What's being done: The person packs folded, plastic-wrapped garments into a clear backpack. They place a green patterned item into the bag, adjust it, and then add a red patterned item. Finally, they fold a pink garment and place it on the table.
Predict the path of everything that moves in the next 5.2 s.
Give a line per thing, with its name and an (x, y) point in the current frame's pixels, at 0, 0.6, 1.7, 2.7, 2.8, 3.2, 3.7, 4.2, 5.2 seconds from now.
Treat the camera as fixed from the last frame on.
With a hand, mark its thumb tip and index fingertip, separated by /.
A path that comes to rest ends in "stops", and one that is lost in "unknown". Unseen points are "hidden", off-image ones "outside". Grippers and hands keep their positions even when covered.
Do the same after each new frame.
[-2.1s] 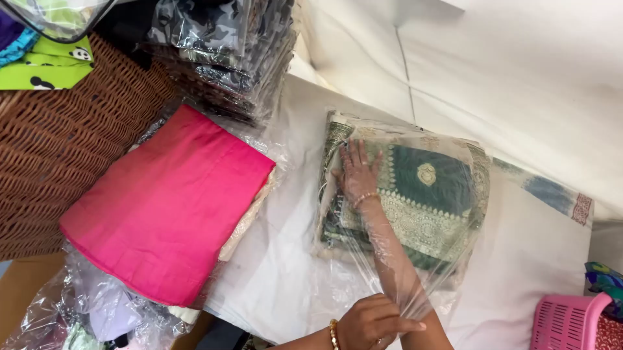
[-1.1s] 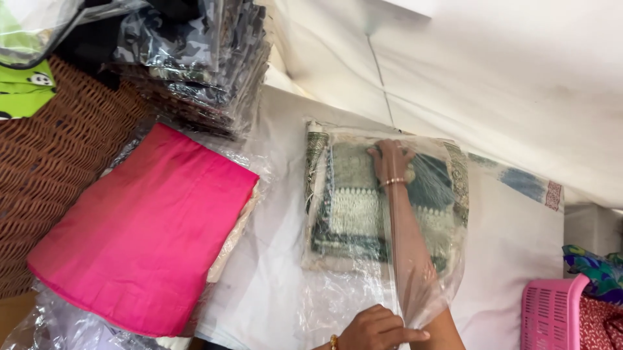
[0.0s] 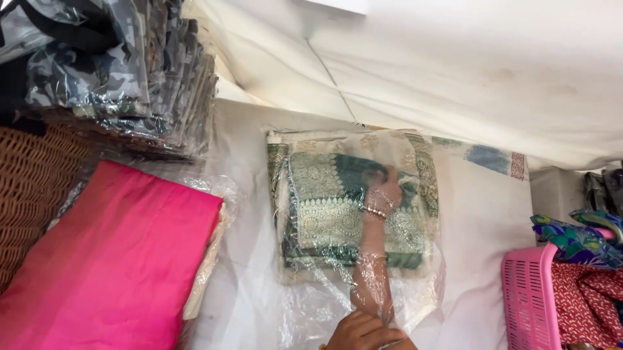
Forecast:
left hand: (389, 344)/(398, 332) (388, 347)/(398, 338) (383, 341)/(394, 328) (388, 346)/(401, 340) (388, 345)/(401, 338) (394, 348)/(404, 338) (397, 346)/(410, 337) outside/(389, 338) (274, 295)/(288, 286)
right hand: (378, 170)/(384, 166) (356, 156)/(382, 145) (282, 198)/(308, 161) (369, 164)/(388, 148) (368, 164)/(386, 148) (360, 168)/(380, 149) (337, 204)/(353, 174) (393, 247)/(406, 223) (455, 279)/(437, 272)

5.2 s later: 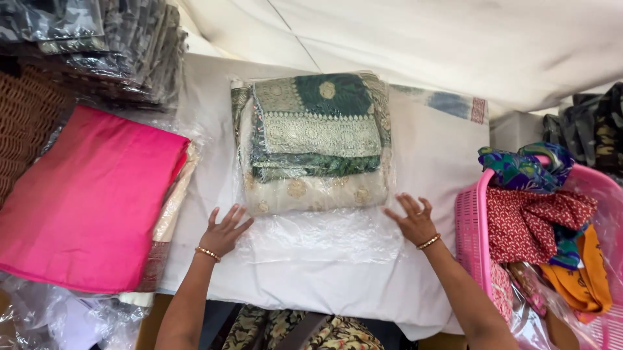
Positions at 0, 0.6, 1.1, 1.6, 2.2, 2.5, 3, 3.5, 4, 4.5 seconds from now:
plastic-wrapped green and cream garments: (313, 148) (316, 162) (316, 162) (317, 169) (315, 164) (327, 171) (333, 172) (339, 205) (361, 189) (363, 181)
left hand: (235, 228)/(247, 219) (232, 209)/(237, 218) (316, 244)/(326, 239) (306, 226)/(313, 204) (265, 203)/(265, 184) (269, 199)/(231, 173) (279, 196)/(275, 190) (280, 224)/(278, 217) (302, 202)/(298, 194) (306, 193)/(287, 176)
right hand: (405, 215)/(385, 207) (396, 205)/(395, 218) (395, 202)/(395, 214) (325, 216)/(325, 192) (362, 187)/(398, 163) (377, 189)/(385, 175) (384, 194)/(389, 189) (391, 235)/(395, 227) (408, 219)/(416, 213) (409, 212)/(414, 208)

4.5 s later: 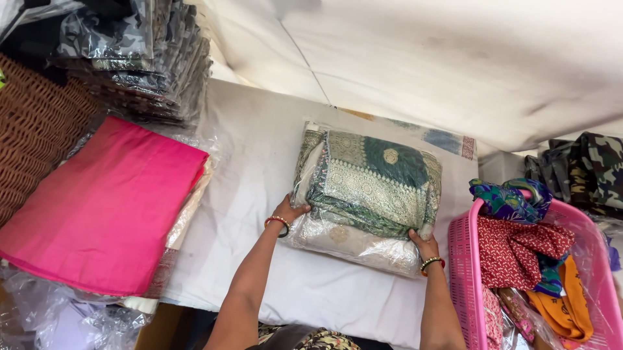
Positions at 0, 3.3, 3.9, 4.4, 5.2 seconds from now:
plastic-wrapped green and cream garments: (366, 198) (390, 254) stops
clear backpack with black trim: hidden (406, 143) (342, 157) (345, 159) (324, 170)
right hand: (410, 230)/(415, 226) (426, 205)/(422, 203) (428, 205)/(417, 209) (403, 205)/(390, 206) (320, 285)/(310, 285)

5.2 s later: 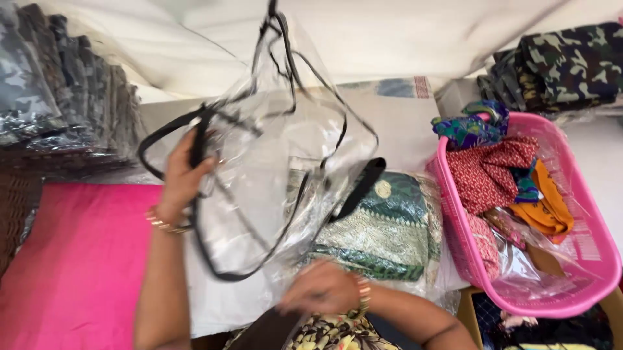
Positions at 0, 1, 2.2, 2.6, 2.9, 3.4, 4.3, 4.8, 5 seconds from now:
clear backpack with black trim: (273, 165) (278, 186) (288, 174) (275, 162) (278, 161) (279, 149) (286, 137) (278, 140) (278, 140)
left hand: (215, 159)/(212, 130) (264, 174)/(263, 167) (274, 152)/(274, 147) (265, 181)/(276, 168) (206, 139)/(179, 120) (192, 114)/(194, 101) (253, 111)/(261, 107) (267, 161)/(271, 152) (305, 241)/(306, 234)
right hand: (294, 287)/(286, 290) (389, 152)/(397, 152) (341, 144)/(339, 122) (318, 104)/(315, 72) (333, 97)/(333, 83) (365, 113)/(352, 79) (353, 64)/(356, 45) (393, 169)/(398, 146) (424, 225)/(449, 209)

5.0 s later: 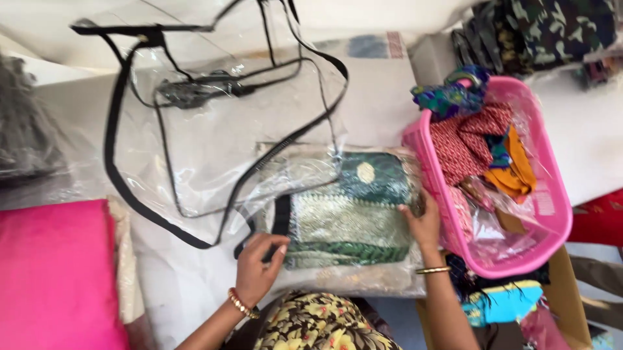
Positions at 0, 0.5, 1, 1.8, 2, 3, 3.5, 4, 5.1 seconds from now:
plastic-wrapped green and cream garments: (343, 219) (348, 229) (357, 243) (503, 240) (523, 247) (503, 225) (476, 207) (505, 226) (505, 226)
clear backpack with black trim: (234, 126) (234, 126) (251, 140) (309, 179) (317, 172) (305, 172) (304, 180) (288, 174) (258, 143)
left hand: (279, 246)/(278, 237) (275, 213)/(259, 201) (290, 235)/(281, 223) (401, 249)/(400, 241) (406, 242)/(403, 244) (376, 225)/(367, 230) (293, 187)/(283, 169) (232, 203)/(234, 204) (283, 220)/(283, 186)
right hand: (400, 207)/(423, 188) (404, 222)/(407, 207) (407, 238)/(409, 227) unknown

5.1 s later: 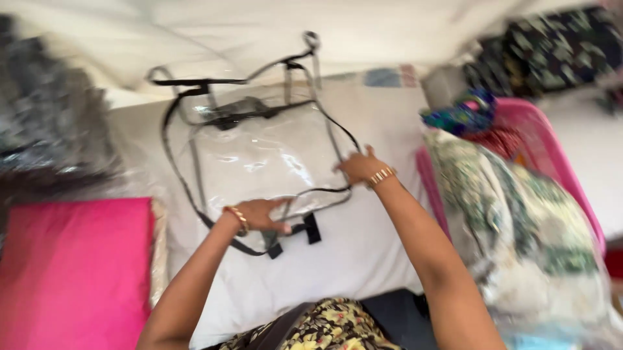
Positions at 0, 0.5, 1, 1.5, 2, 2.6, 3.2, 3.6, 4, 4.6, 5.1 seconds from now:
plastic-wrapped green and cream garments: (511, 224) (511, 224) (511, 224) (511, 224) (525, 248) (496, 229) (490, 231) (510, 232) (400, 186) (214, 198) (287, 171)
clear backpack with black trim: (263, 156) (233, 156) (243, 157) (235, 155) stops
left hand: (286, 228)/(289, 196) (282, 181)/(282, 173) (307, 233)/(324, 217) (410, 250)/(437, 239) (435, 286)/(442, 284) (420, 246)/(414, 245) (468, 250)/(417, 206) (436, 239)/(433, 219) (315, 237)/(313, 213) (172, 239)/(169, 217) (243, 207)/(236, 187)
right hand: (353, 180)/(335, 172) (463, 138)/(451, 106) outside outside (602, 329)/outside (574, 255)/(583, 252) (539, 223)/(557, 229) (589, 228)/(598, 237) (502, 165)/(501, 172) (292, 171)/(290, 177) (348, 156)/(354, 168)

